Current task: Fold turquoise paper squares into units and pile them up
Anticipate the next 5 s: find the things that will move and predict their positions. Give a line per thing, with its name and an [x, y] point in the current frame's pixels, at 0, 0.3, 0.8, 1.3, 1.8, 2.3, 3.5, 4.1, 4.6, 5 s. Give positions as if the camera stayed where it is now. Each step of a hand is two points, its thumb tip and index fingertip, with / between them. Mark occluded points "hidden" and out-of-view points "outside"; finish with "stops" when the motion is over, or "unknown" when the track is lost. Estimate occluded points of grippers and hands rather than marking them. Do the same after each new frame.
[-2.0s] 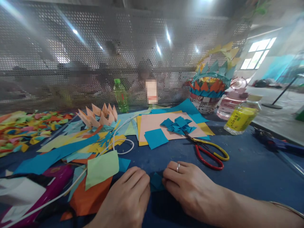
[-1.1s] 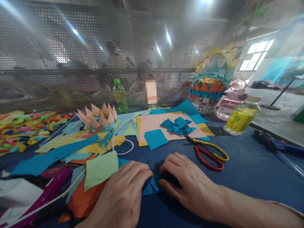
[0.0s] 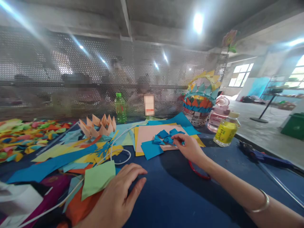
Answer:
turquoise paper square: [152, 149] [152, 149] [149, 150] [150, 150] [150, 149] [150, 150] [134, 173] [143, 175] [144, 174] [147, 172]
left hand: [145, 179]/[147, 176] [143, 180]/[147, 181] [140, 183]/[147, 183] [140, 183]/[147, 184] [140, 184]/[147, 184] [140, 183]/[147, 183] [139, 164]/[143, 174] [145, 175]/[142, 185] [146, 175]/[140, 182] [147, 176]/[138, 184]
right hand: [175, 140]/[171, 139] [164, 151]/[161, 152] [158, 149]/[153, 143] [154, 157]/[149, 146] [154, 157]/[151, 145] [157, 155]/[152, 148] [158, 175]/[143, 171] [153, 173]/[167, 181] [153, 170]/[164, 177] [155, 167]/[164, 175]

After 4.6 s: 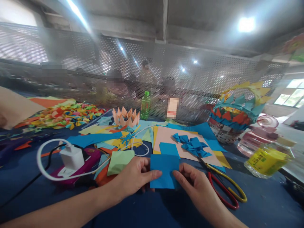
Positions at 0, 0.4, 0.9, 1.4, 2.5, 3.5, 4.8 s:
turquoise paper square: [164, 171] [167, 170] [165, 170] [168, 173] [163, 178] [161, 178] [163, 175]
left hand: [166, 173]/[157, 177] [167, 174]/[155, 178] [165, 167]/[163, 173] [170, 174]/[170, 179] [167, 184]/[165, 181] [163, 188]/[159, 196] [165, 184]/[157, 191]
right hand: [173, 171]/[182, 182] [175, 169]/[182, 180] [175, 180]/[171, 168] [176, 169]/[183, 176] [172, 175]/[175, 186] [167, 187]/[170, 196] [169, 183]/[164, 190]

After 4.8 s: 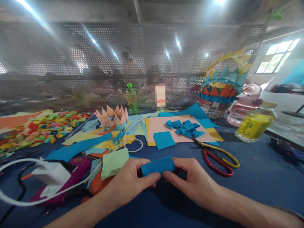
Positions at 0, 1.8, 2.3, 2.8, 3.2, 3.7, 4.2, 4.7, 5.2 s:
turquoise paper square: [158, 167] [155, 168] [150, 163] [152, 166] [155, 164] [158, 163] [160, 159] [156, 153] [157, 152]
left hand: [161, 175]/[154, 184] [164, 178]/[151, 188] [160, 173]/[146, 183] [162, 176]/[150, 186] [160, 170]/[154, 175] [160, 171]/[153, 179] [156, 166]/[149, 172] [151, 157]/[144, 166] [150, 156]/[141, 167]

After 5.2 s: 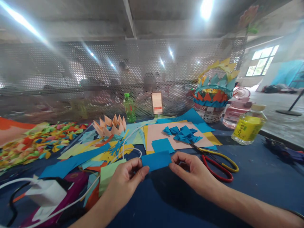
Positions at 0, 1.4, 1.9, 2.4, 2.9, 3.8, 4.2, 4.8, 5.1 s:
turquoise paper square: [156, 161] [156, 171] [157, 185] [161, 180] [160, 179] [160, 177] [161, 179] stops
left hand: [149, 166]/[140, 179] [150, 169]/[151, 161] [154, 189]/[156, 162] [147, 188]/[163, 192] [147, 200]/[163, 206] [147, 201]/[170, 196] [149, 200]/[167, 203] [150, 198]/[165, 208] [151, 199]/[165, 208]
right hand: [169, 165]/[175, 170] [172, 167]/[172, 173] [169, 194]/[159, 202] [176, 190]/[175, 198] [170, 192]/[173, 192] [170, 187]/[172, 187] [171, 188]/[168, 178] [170, 194]/[166, 173] [172, 190]/[166, 169]

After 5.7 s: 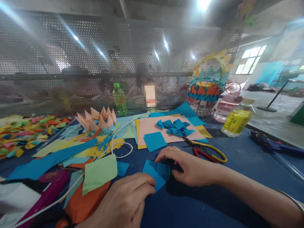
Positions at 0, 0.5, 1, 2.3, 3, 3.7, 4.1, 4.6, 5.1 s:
left hand: [142, 191]/[159, 195] [146, 183]/[160, 181] [136, 193]/[157, 194] [138, 192]/[157, 187] [136, 193]/[156, 193] [136, 199]/[156, 200] [141, 193]/[155, 198] [153, 190]/[158, 185] [150, 188]/[162, 185]
right hand: [178, 172]/[157, 164] [170, 169]/[160, 172] [167, 190]/[163, 186] [163, 178]/[167, 180] [161, 182]/[161, 173] [158, 189]/[160, 169] [179, 174]/[159, 162] [166, 179]/[156, 162] [170, 165]/[160, 160]

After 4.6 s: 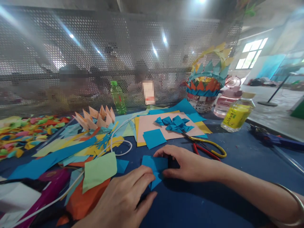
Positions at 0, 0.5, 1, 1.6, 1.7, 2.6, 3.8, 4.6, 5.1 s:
turquoise paper square: [155, 169] [157, 169] [158, 169] [164, 174] [164, 175] [160, 175] [164, 173] stops
left hand: [152, 186]/[156, 181] [148, 185]/[160, 181] [136, 187]/[158, 185] [151, 198]/[162, 195] [150, 197]/[163, 193] [154, 196]/[167, 198] [153, 198]/[169, 193] [155, 197]/[170, 194] [154, 194]/[169, 191]
right hand: [165, 175]/[154, 158] [169, 161]/[159, 156] [170, 176]/[162, 176] [176, 191]/[169, 182] [174, 189]/[171, 181] [168, 184]/[173, 179] [173, 179]/[171, 168] [168, 160]/[164, 154] [172, 157]/[163, 159]

